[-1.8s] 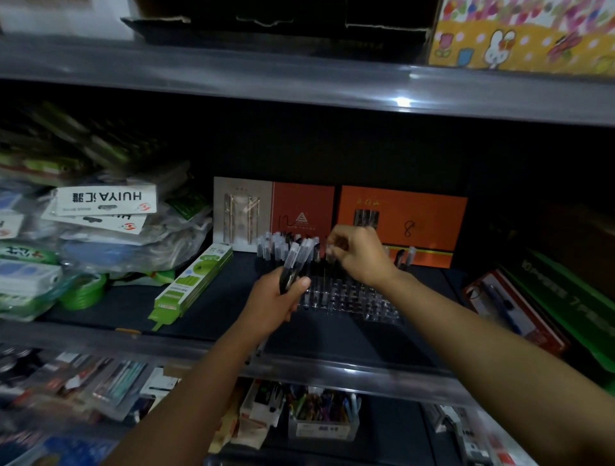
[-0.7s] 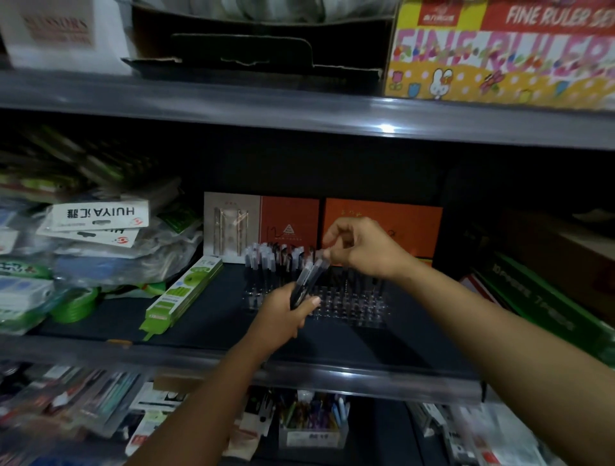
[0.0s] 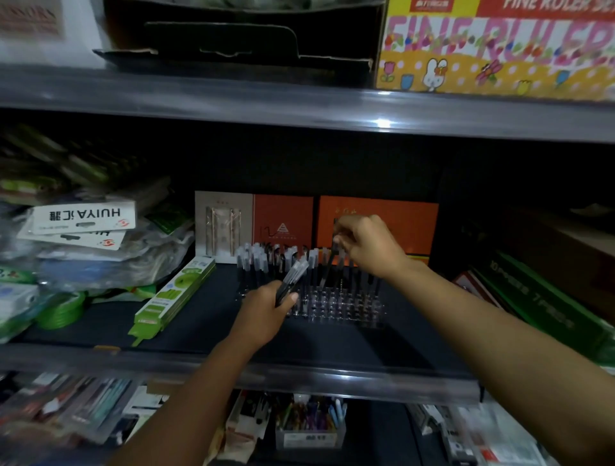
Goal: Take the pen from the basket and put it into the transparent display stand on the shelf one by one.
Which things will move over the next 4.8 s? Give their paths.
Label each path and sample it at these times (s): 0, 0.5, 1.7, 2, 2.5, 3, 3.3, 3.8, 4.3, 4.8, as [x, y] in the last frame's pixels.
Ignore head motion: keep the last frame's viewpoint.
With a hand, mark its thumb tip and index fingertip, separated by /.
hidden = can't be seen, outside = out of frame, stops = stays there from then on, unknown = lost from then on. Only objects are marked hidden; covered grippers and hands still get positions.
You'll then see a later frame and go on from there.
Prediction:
black pen with clear cap: hidden hidden [297, 280] [300, 277] [327, 258] [324, 265] [320, 265] [319, 270] hidden hidden
left hand: [294, 293]/[285, 307] [292, 293]/[283, 306] [298, 295]/[289, 303] [295, 294]/[286, 303] [282, 302]/[270, 311] [288, 302]/[284, 304] [289, 297]/[286, 302] [288, 296]/[286, 306] [285, 299]/[283, 309] [293, 295]/[295, 299]
right hand: [339, 236]/[336, 237] [331, 255]/[321, 247] [303, 274]/[302, 272] [316, 255]/[314, 261] [350, 225]/[358, 229] [332, 245]/[332, 244] [322, 246]/[324, 244] [324, 253]/[322, 247] [316, 261]/[307, 255] [318, 267]/[316, 269]

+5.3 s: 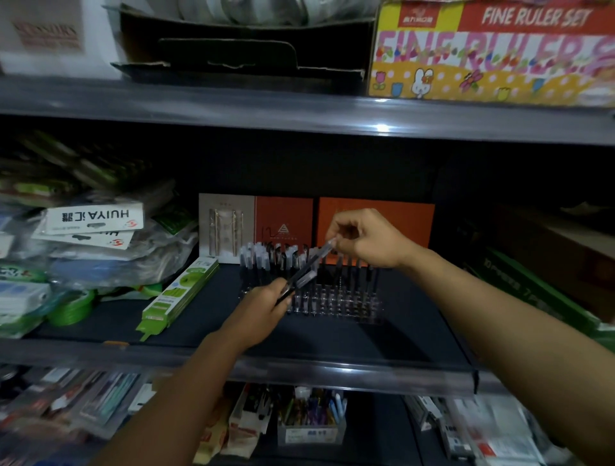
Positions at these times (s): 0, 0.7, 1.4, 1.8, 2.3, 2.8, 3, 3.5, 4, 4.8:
bunch of black pens: [296, 285] [297, 288] [300, 285] [300, 276] [306, 266] [275, 261] [276, 255] [288, 260] [295, 268] [292, 269]
black pen with clear cap: [310, 263] [334, 264] [326, 269] hidden hidden hidden hidden hidden hidden hidden
black pen with clear cap: hidden hidden hidden hidden [318, 259] [336, 258] [340, 261] [340, 266] [334, 269] [331, 272]
left hand: [290, 299]/[289, 300] [294, 297]/[293, 305] [297, 293]/[294, 302] [300, 285]/[301, 291] [314, 271]/[317, 273] [287, 258]/[286, 265] [285, 251]/[284, 249] [296, 262]/[298, 259] [302, 272]/[308, 273] [300, 272]/[305, 274]
right hand: [338, 241]/[332, 245] [347, 229]/[342, 233] [333, 255]/[327, 256] [325, 252]/[312, 248] [333, 243]/[333, 244] [359, 226]/[357, 227] [360, 233]/[356, 236] [361, 241]/[351, 245] [353, 239]/[347, 246] [345, 241]/[339, 246]

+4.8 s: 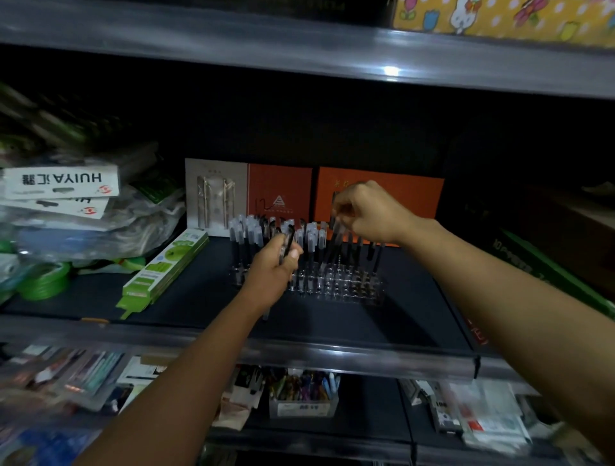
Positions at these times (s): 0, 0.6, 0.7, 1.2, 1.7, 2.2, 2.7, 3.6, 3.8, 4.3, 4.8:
black pen with clear cap: hidden hidden hidden [301, 249] [327, 227] [344, 242] [342, 246] [339, 246] hidden hidden hidden
black pen with clear cap: hidden hidden hidden hidden [288, 261] [295, 263] [303, 270] [300, 269] [297, 266] [307, 256] [333, 236]
left hand: [296, 250]/[301, 252] [295, 253]/[301, 256] [296, 254]/[302, 257] [310, 252]/[319, 253] [290, 258]/[291, 257] [284, 275]/[288, 279] [300, 275]/[297, 281] [302, 273]/[297, 284] [301, 270]/[296, 281] [315, 261]/[316, 269] [295, 277]/[296, 281]
right hand: [347, 216]/[340, 222] [325, 236]/[324, 238] [319, 234]/[320, 233] [307, 233]/[307, 232] [352, 194]/[348, 196] [366, 215]/[366, 216] [360, 222]/[358, 223] [344, 228]/[335, 231] [336, 228]/[331, 225] [310, 249]/[314, 250] [347, 195]/[346, 203]

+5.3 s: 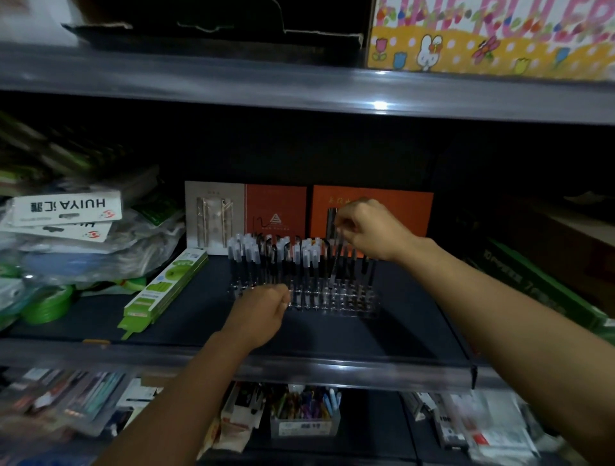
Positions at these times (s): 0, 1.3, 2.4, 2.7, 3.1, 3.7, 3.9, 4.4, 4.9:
left hand: [282, 298]/[285, 305] [287, 305]/[290, 309] [108, 390]/[112, 389] outside outside outside outside outside outside
right hand: [342, 227]/[341, 233] [331, 253]/[327, 252] [153, 373]/[154, 381] outside outside outside outside outside outside

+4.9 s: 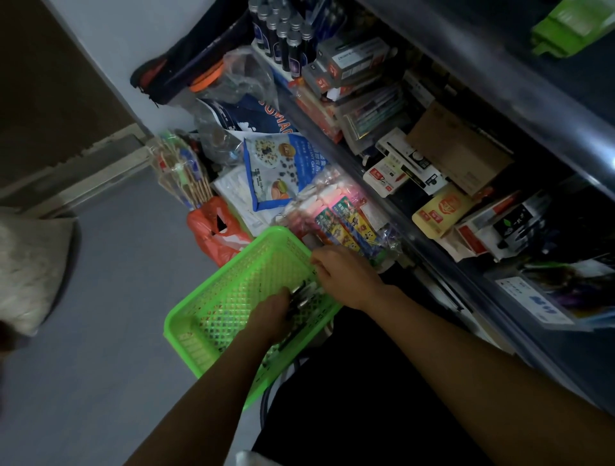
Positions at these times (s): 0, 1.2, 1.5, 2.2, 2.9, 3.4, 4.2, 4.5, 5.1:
large bunch of black pens: [300, 300] [299, 320] [300, 319] [300, 321] [301, 291] [397, 194] hidden hidden hidden
left hand: [292, 314]/[285, 297] [297, 326]/[287, 318] [292, 332]/[285, 318] [296, 325]/[285, 320] [288, 306]/[285, 291] [387, 212]/[392, 203] outside unknown
right hand: [321, 264]/[314, 261] [340, 259]/[334, 261] [340, 260]/[335, 260] [341, 263]/[335, 260] [347, 253]/[340, 254] [489, 168]/[478, 177] unknown

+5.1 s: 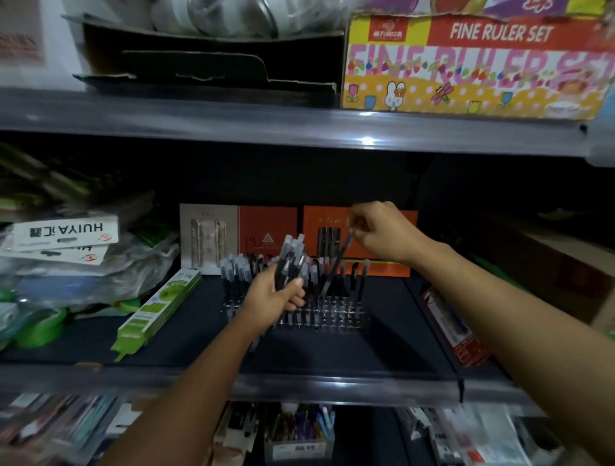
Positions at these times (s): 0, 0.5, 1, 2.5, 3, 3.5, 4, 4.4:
large bunch of black pens: [288, 268] [294, 269] [297, 271] [291, 276] [296, 277] [295, 279] [295, 276] [302, 279]
black pen with clear cap: hidden hidden hidden [331, 271] [327, 275] [321, 283] hidden hidden
left hand: [298, 280]/[301, 276] [305, 281]/[305, 279] [309, 283]/[308, 282] [302, 286]/[302, 288] [308, 288]/[308, 286] [307, 289]/[308, 288] [307, 288]/[309, 290] [315, 291]/[316, 296]
right hand: [359, 228]/[351, 231] [353, 245]/[342, 247] [342, 259]/[332, 256] [332, 238]/[339, 238] [326, 247]/[335, 246] [319, 268]/[325, 268] [316, 261]/[310, 260] [324, 256]/[327, 261]

